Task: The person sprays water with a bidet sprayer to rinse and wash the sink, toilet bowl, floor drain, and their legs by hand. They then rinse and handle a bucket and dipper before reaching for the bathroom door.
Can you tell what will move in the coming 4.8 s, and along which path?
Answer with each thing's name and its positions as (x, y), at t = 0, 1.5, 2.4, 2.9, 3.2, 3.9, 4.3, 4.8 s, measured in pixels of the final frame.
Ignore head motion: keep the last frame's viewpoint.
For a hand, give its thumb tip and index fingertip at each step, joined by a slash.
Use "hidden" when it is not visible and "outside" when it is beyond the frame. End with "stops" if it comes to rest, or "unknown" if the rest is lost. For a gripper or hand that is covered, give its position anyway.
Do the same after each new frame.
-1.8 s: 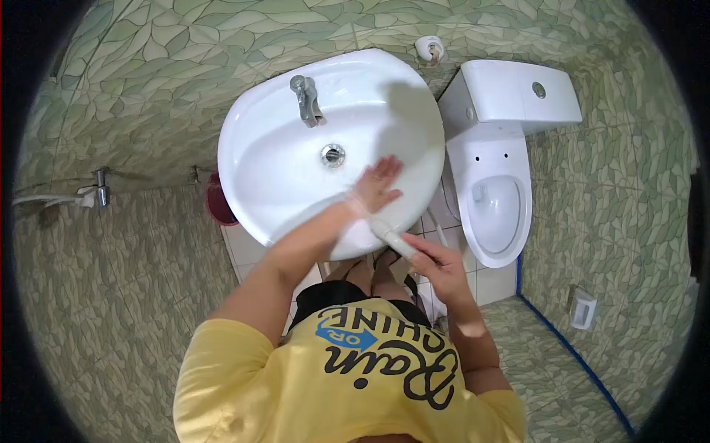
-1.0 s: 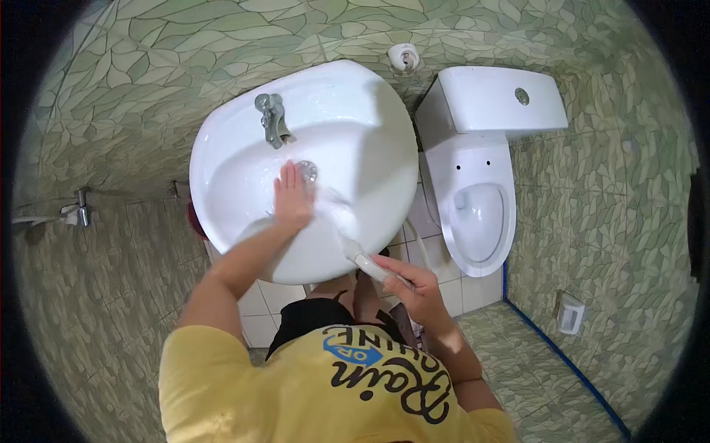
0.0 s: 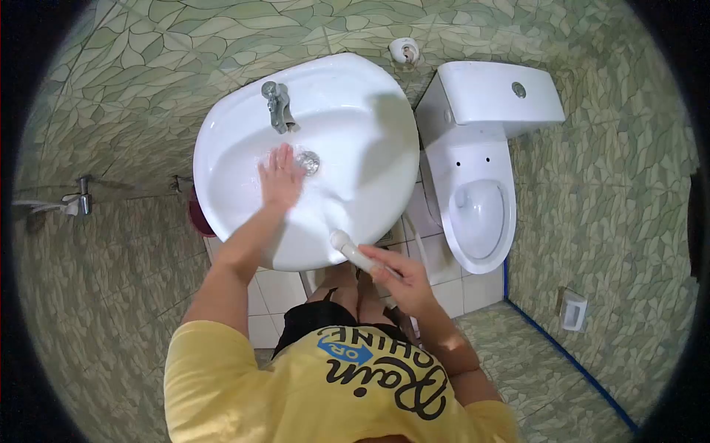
white bidet sprayer: (358, 257) (337, 225) (318, 219) (375, 240) (324, 267) (321, 271) (288, 295) (446, 228)
left hand: (303, 169)/(289, 148) (258, 134)/(234, 107) (267, 111)/(256, 93) (247, 192)/(229, 167) (362, 213)/(365, 188) (303, 173)/(297, 164) (251, 243)/(241, 217) (344, 101)/(337, 79)
right hand: (373, 270)/(365, 249) (361, 249)/(350, 223) (346, 246)/(340, 215) (385, 261)/(380, 239) (348, 280)/(338, 259) (345, 287)/(334, 268) (319, 303)/(301, 284) (456, 252)/(462, 225)

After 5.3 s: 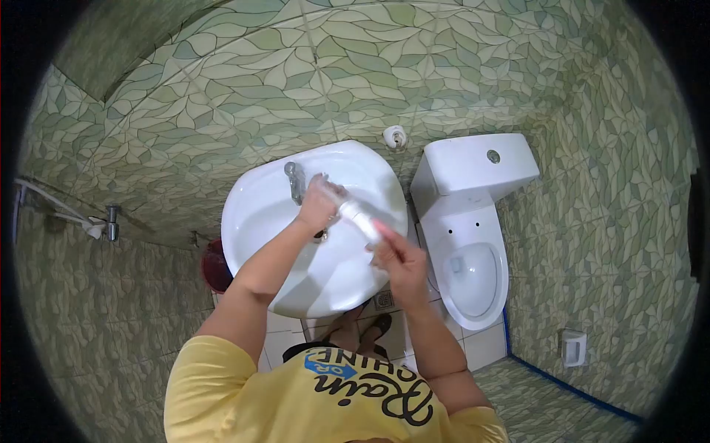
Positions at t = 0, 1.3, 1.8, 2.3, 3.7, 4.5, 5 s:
white bidet sprayer: (364, 224) (361, 246) (501, 190) (542, 231) (541, 292) (532, 350) (535, 348)
left hand: (337, 203)/(346, 195) (319, 248)/(312, 212) (294, 245)/(299, 238) (329, 229)/(337, 225) (441, 217)/(454, 203) (478, 249)/(489, 241) (508, 352)/(517, 348)
right hand: (384, 244)/(381, 223) (371, 257)/(370, 241) (509, 204)/(514, 194) (547, 236)/(550, 230) (544, 292)/(542, 290) (535, 349)/(536, 347) (541, 365)/(535, 363)

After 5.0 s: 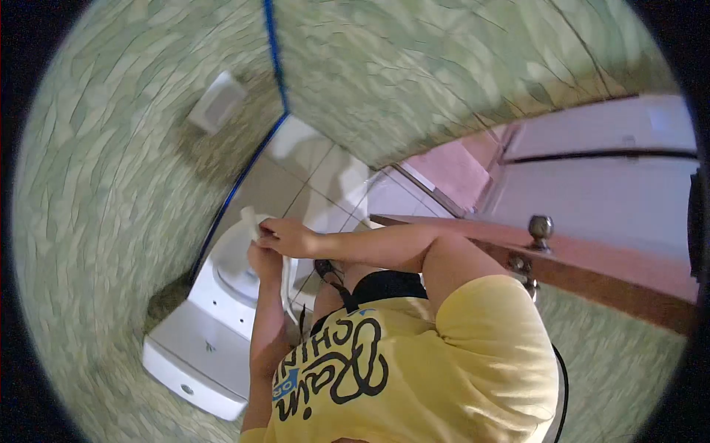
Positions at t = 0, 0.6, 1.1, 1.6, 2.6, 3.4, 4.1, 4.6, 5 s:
white bidet sprayer: (254, 226) (301, 266) (338, 271) (364, 231) (358, 231) (165, 299) (166, 282) (211, 189) (294, 163)
brown wooden door: (544, 260) (571, 319) (545, 315) stops
left hand: (284, 237)/(272, 225) (319, 271)/(304, 252) (353, 286)/(343, 263) (375, 240)/(364, 229) (367, 239)/(359, 230) (163, 293)/(171, 297) (161, 279)/(171, 283) (203, 186)/(214, 188) (293, 167)/(293, 171)
right hand: (265, 234)/(269, 225) (405, 284)/(393, 286) (353, 263)/(352, 255) (399, 208)/(398, 204) (430, 220)/(427, 219) (430, 223)/(433, 217) (375, 169)/(375, 168) (374, 177)/(375, 175) (283, 142)/(278, 150)

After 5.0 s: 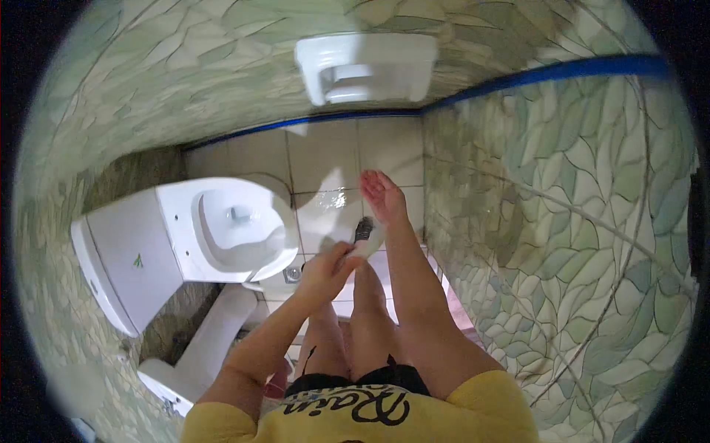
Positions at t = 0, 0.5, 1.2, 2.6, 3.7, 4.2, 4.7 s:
white bidet sprayer: (362, 248) (195, 213) (158, 279) (268, 356) (266, 348) (229, 332) (283, 349)
left hand: (355, 258)/(352, 251) (194, 215)/(197, 219) (158, 281)/(165, 284) (273, 361)/(265, 354) (269, 354)/(260, 348) (231, 340)/(228, 337) (282, 350)/(281, 347)
right hand: (382, 173)/(368, 173) (365, 225)/(360, 225) (374, 248)/(375, 248) (363, 324)/(363, 319) (365, 324)/(365, 319) (358, 327)/(359, 322) (296, 352)/(297, 338)

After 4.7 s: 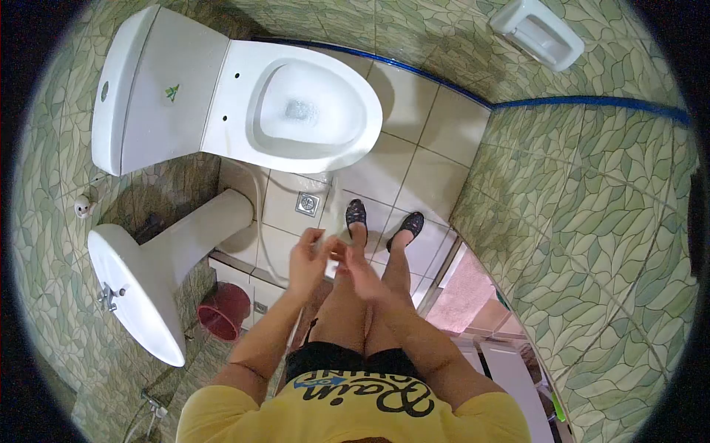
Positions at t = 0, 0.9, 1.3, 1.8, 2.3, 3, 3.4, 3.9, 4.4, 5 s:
white bidet sprayer: (333, 240) (326, 222) (283, 213) (330, 210) (296, 220) (307, 227) (334, 229) (419, 209) (463, 242) (362, 46)
left hand: (333, 239)/(329, 238) (297, 128)/(292, 129) (296, 145)/(292, 147) (289, 119)/(288, 117) (284, 136)/(279, 145) (276, 122)/(279, 127) (312, 138)/(305, 146) (382, 186)/(382, 191) (462, 246)/(451, 242) (365, 38)/(356, 61)
right hand: (340, 254)/(338, 242) (322, 233)/(315, 245) (287, 230)/(279, 226) (326, 218)/(315, 227) (294, 232)/(291, 225) (308, 243)/(302, 232) (333, 215)/(325, 214) (428, 205)/(411, 212) (467, 197)/(453, 197) (460, 255)/(452, 255)

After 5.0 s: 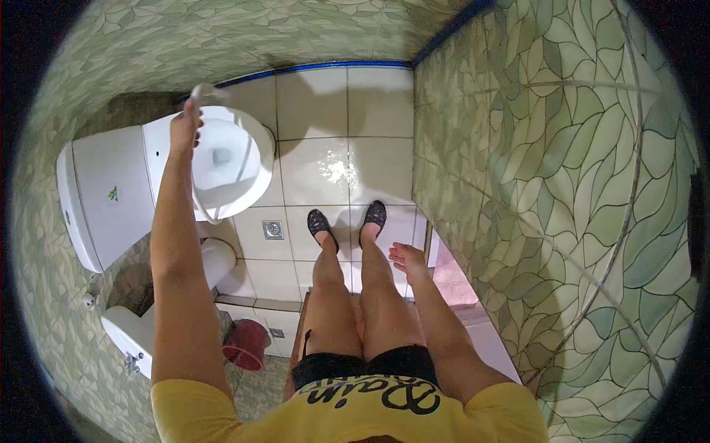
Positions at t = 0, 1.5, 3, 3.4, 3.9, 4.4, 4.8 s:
white bidet sprayer: (196, 103) (307, 297) (185, 278) (177, 290) (196, 325) (247, 344) (267, 338)
left hand: (191, 98)/(202, 116) (308, 308)/(302, 303) (184, 283)/(191, 285) (177, 293)/(187, 294) (191, 324)/(200, 321) (240, 347)/(248, 340) (262, 343)/(269, 334)
right hand: (398, 244)/(393, 244) (319, 256)/(311, 261) (318, 239)/(324, 246) (263, 260)/(268, 262) (302, 233)/(306, 234) (288, 249)/(293, 249) (266, 320)/(267, 315)

